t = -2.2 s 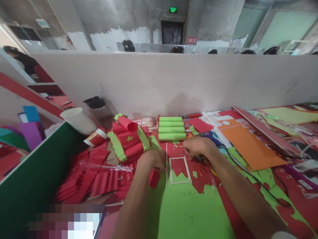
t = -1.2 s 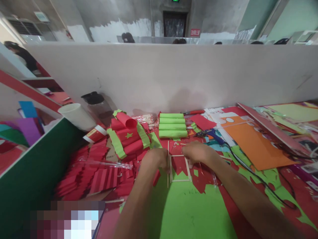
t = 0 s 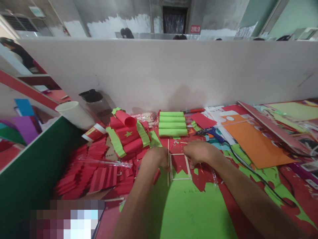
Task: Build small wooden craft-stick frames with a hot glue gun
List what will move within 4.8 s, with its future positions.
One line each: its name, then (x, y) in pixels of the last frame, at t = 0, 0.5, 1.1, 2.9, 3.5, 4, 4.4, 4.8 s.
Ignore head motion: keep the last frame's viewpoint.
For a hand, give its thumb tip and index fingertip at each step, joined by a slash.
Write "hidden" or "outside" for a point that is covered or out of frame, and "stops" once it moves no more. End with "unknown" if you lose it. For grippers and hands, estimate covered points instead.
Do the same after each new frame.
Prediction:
long wooden stick: (168, 163) (168, 163) (169, 163) (169, 163) (166, 161) (165, 161) (164, 160) (164, 153)
left hand: (168, 174)/(166, 161) (166, 173)/(166, 163) (166, 173)/(167, 162) (169, 173)/(166, 162) (166, 168)/(166, 165) unknown
right hand: (194, 168)/(192, 161) (182, 181)/(172, 159) (180, 180)/(171, 158) (194, 170)/(188, 163) (195, 168)/(190, 162) (194, 162)/(192, 156) (193, 159)/(191, 155) (194, 154)/(193, 152)

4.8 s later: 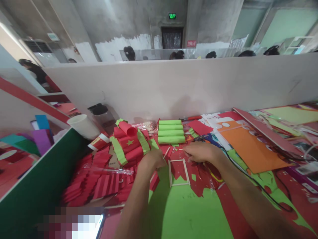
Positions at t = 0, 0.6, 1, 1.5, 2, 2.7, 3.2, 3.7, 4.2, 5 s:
long wooden stick: (162, 160) (158, 182) (160, 186) (165, 189) (167, 189) (169, 190) stops
blue pen: (143, 169) (143, 169) (143, 169) (143, 169) (143, 169) (143, 169) (143, 169) (143, 169) (148, 165) (154, 157)
left hand: (159, 168)/(161, 168) (158, 178)/(162, 156) (161, 175)/(161, 163) (167, 181)/(167, 170) (165, 177)/(167, 166) (165, 179)/(168, 166) (165, 179)/(168, 166) (164, 176)/(166, 165) (143, 166)/(145, 164) (154, 163)/(158, 158)
right hand: (191, 160)/(190, 158) (193, 159)/(193, 157) (187, 160)/(187, 158) (176, 161)/(175, 159) (175, 158)/(175, 160) (175, 158)/(175, 160) (175, 159)/(176, 160) (182, 147)/(183, 148) (185, 145)/(186, 147) (171, 157)/(167, 152)

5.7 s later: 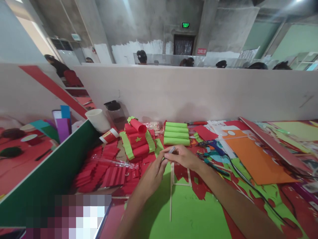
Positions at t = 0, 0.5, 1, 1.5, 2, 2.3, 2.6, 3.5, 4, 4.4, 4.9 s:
blue pen: (167, 155) (167, 154) (164, 156) (164, 160) (164, 163) (163, 165) (167, 167) (187, 164) (187, 165) (184, 173) (182, 177)
clear pen cap: (172, 149) (172, 148) (168, 152) (170, 150) (173, 148) (174, 149) (175, 150) (178, 152) stops
left hand: (168, 161)/(172, 157) (168, 160)/(170, 162) (165, 159)/(167, 159) (163, 157)/(165, 158) (161, 158)/(164, 162) (162, 155)/(164, 155) (163, 155)/(167, 155) (165, 174)/(173, 165) (165, 174)/(173, 166) (168, 175)/(173, 165) (169, 176)/(173, 166)
right hand: (165, 156)/(160, 155) (168, 152)/(168, 153) (167, 154)/(168, 153) (166, 161)/(161, 156) (173, 149)/(171, 148) (176, 153)/(167, 148) (171, 165)/(162, 172) (180, 163)/(181, 166) (180, 165)/(180, 168) (179, 177)/(180, 178) (177, 182)/(177, 182)

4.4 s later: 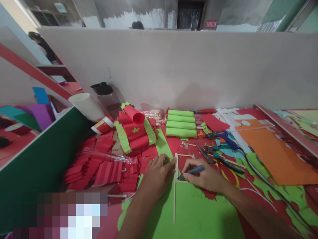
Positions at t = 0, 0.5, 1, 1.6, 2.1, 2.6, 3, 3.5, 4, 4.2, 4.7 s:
blue pen: (192, 172) (187, 176) (186, 176) (195, 165) (224, 156) (250, 149) (262, 156) (254, 175) hidden hidden (179, 153)
clear pen cap: (184, 145) (184, 145) (184, 145) (184, 145) (184, 145) (182, 145) (181, 145) (179, 152) (188, 155) hidden hidden
left hand: (171, 171)/(177, 160) (173, 172)/(177, 161) (173, 172)/(177, 161) (173, 172)/(177, 161) (170, 160)/(173, 158) (187, 146)/(188, 145) (178, 143)/(180, 144) (180, 151)/(177, 153) (187, 156)/(185, 156) (192, 158)/(194, 157) (162, 148)/(162, 147)
right hand: (184, 176)/(186, 178) (183, 181)/(183, 182) (183, 181)/(183, 182) (190, 166)/(189, 168) (201, 148)/(200, 149) (211, 139)/(211, 142) (209, 143)/(208, 145) (201, 153)/(198, 152) (198, 157)/(196, 154) (197, 159)/(198, 156) (202, 149)/(199, 141)

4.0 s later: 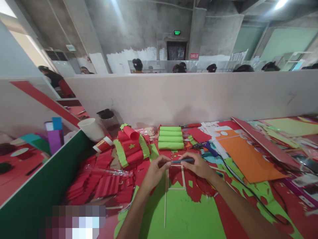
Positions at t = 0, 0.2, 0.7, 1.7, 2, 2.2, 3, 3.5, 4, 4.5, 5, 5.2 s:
long wooden stick: (165, 195) (165, 195) (165, 195) (165, 195) (165, 195) (165, 195) (165, 195) (165, 195) (153, 195) (159, 151) (168, 154) (170, 155)
blue pen: (182, 161) (180, 163) (158, 156) (158, 164) (158, 167) (142, 178) stops
teal-handled cutting pliers: (216, 170) (216, 170) (216, 170) (204, 163) (200, 161) (198, 159) (197, 148) (186, 158) (189, 158) (187, 161) (182, 165) (182, 165)
left hand: (172, 163)/(172, 164) (177, 165)/(179, 164) (154, 160)/(155, 159) (155, 161)/(156, 164) (156, 165)/(158, 167) (161, 172)/(161, 176) (162, 180)/(163, 181) (162, 182)/(163, 178) (157, 179)/(158, 179) (153, 152)/(151, 154) (164, 155)/(161, 158) (167, 157)/(165, 158)
right hand: (182, 164)/(181, 162) (180, 165)/(181, 163) (184, 157)/(183, 151) (195, 166)/(193, 163) (198, 163)/(198, 157) (198, 164)/(198, 158) (201, 144)/(195, 140) (189, 152)/(183, 150) (190, 150)/(183, 150) (188, 154)/(180, 154) (180, 165)/(175, 156) (180, 164)/(175, 158)

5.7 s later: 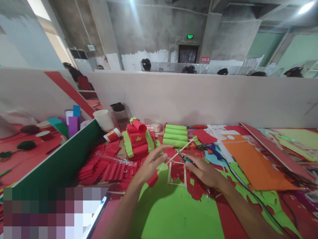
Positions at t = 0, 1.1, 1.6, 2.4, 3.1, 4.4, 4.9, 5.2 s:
long wooden stick: (175, 156) (172, 162) (171, 163) (172, 164) (171, 164) (173, 160) (171, 159) (169, 160)
teal-handled cutting pliers: (186, 159) (184, 163) (184, 164) (184, 165) (184, 165) (184, 163) (182, 164) (181, 164)
left hand: (169, 154)/(174, 149) (179, 165)/(183, 154) (178, 165)/(183, 153) (178, 165)/(182, 153) (179, 164)/(183, 153) (177, 163)/(181, 150) (172, 165)/(179, 150) (170, 166)/(178, 150)
right hand: (186, 164)/(181, 155) (185, 168)/(178, 160) (183, 168)/(179, 161) (184, 168)/(179, 161) (184, 168)/(179, 161) (182, 168)/(178, 161) (179, 167)/(177, 163) (177, 165)/(178, 166)

